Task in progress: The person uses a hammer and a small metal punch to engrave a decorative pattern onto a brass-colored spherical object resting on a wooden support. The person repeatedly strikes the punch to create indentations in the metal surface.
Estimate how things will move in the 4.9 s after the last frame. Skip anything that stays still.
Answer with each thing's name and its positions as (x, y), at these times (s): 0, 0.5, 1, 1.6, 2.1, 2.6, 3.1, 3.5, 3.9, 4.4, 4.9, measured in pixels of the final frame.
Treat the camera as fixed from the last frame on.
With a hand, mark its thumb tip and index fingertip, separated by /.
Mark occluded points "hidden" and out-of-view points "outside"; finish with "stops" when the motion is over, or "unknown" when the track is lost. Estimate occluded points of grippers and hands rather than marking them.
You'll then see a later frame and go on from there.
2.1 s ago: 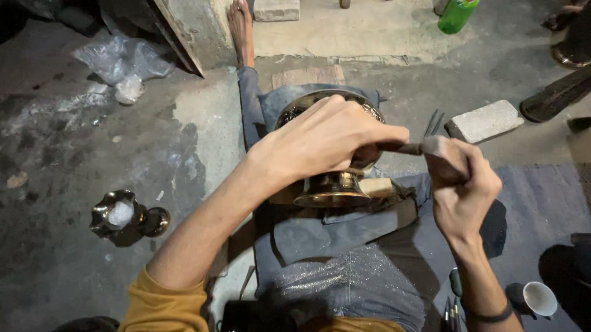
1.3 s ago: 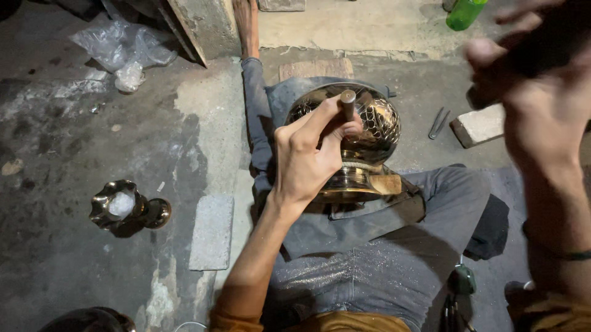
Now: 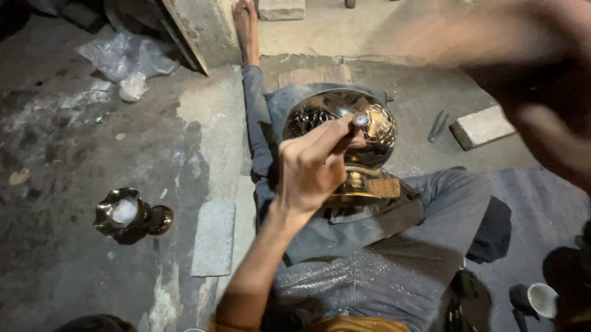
small metal punch: (356, 126) (387, 134) (397, 157) (344, 116) (350, 116) (332, 127) (312, 134) (269, 144) (318, 134) (329, 138) (344, 149)
flat wooden hammer stick: (471, 39) (487, 136) (475, 160) (481, 163) (412, 91) (399, 105) (398, 115) (479, 176) (496, 162) (489, 70) (419, 134)
left hand: (338, 132)/(359, 115) (361, 144)/(391, 126) (366, 147)/(415, 146) (336, 129)/(348, 105) (350, 140)/(355, 105) (334, 135)/(343, 116) (324, 136)/(321, 138) (287, 147)/(275, 134) (334, 139)/(326, 134) (330, 143)/(333, 136) (343, 148)/(349, 143)
right hand: (480, 84)/(466, 46) (483, 140)/(493, 118) (454, 157)/(465, 145) (448, 173)/(461, 164) (449, 108)/(429, 71) (435, 101)/(384, 63) (452, 126)/(415, 69) (445, 186)/(469, 183) (455, 172)/(484, 157) (444, 108)/(447, 63) (467, 134)/(421, 96)

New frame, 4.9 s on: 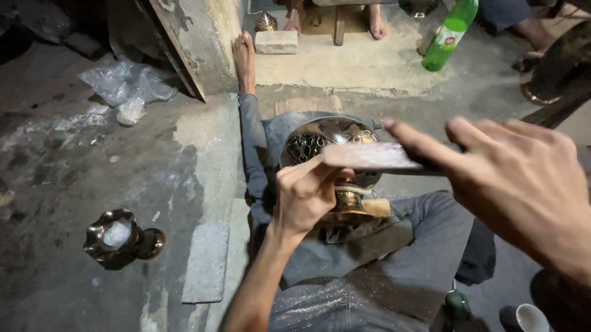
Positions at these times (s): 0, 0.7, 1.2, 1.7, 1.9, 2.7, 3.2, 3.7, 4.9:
small metal punch: (338, 172) (370, 166) (380, 174) (343, 135) (360, 130) (357, 129) (320, 137) (320, 144) (362, 129)
flat wooden hammer stick: (406, 159) (442, 175) (503, 186) (475, 223) (469, 200) (421, 99) (420, 54) (346, 110) (485, 91)
left hand: (337, 171)/(342, 166) (341, 174)/(367, 159) (354, 175)/(387, 165) (332, 149)/(347, 130) (352, 142)/(368, 126) (338, 148)/(359, 124) (329, 142)/(327, 138) (325, 151)/(329, 142) (349, 144)/(361, 126)
right hand: (450, 159)/(407, 124) (437, 179)/(453, 142) (439, 198)/(461, 161) (443, 227)/(453, 228) (441, 211)/(446, 211) (432, 110)/(446, 83) (404, 83)/(403, 39) (388, 83)/(357, 46) (462, 129)/(479, 95)

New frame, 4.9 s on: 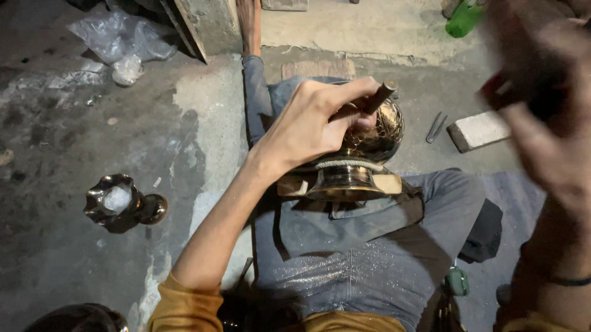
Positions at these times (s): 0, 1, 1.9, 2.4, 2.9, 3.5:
small metal punch: (378, 99) (395, 121) (355, 116) (320, 135) (305, 136) (326, 112)
flat wooden hammer stick: (522, 60) (481, 118) (533, 52) (311, 107) (380, 137) (494, 189)
left hand: (362, 115)/(377, 95) (367, 129)/(403, 116) (341, 125)/(358, 104) (329, 141)/(330, 138) (317, 155)/(313, 140) (344, 128)/(346, 112)
right hand: (488, 103)/(513, 64) (479, 133)/(499, 103) (473, 84)/(491, 37) (399, 80)/(338, 46) (422, 127)/(371, 88) (454, 199)/(464, 191)

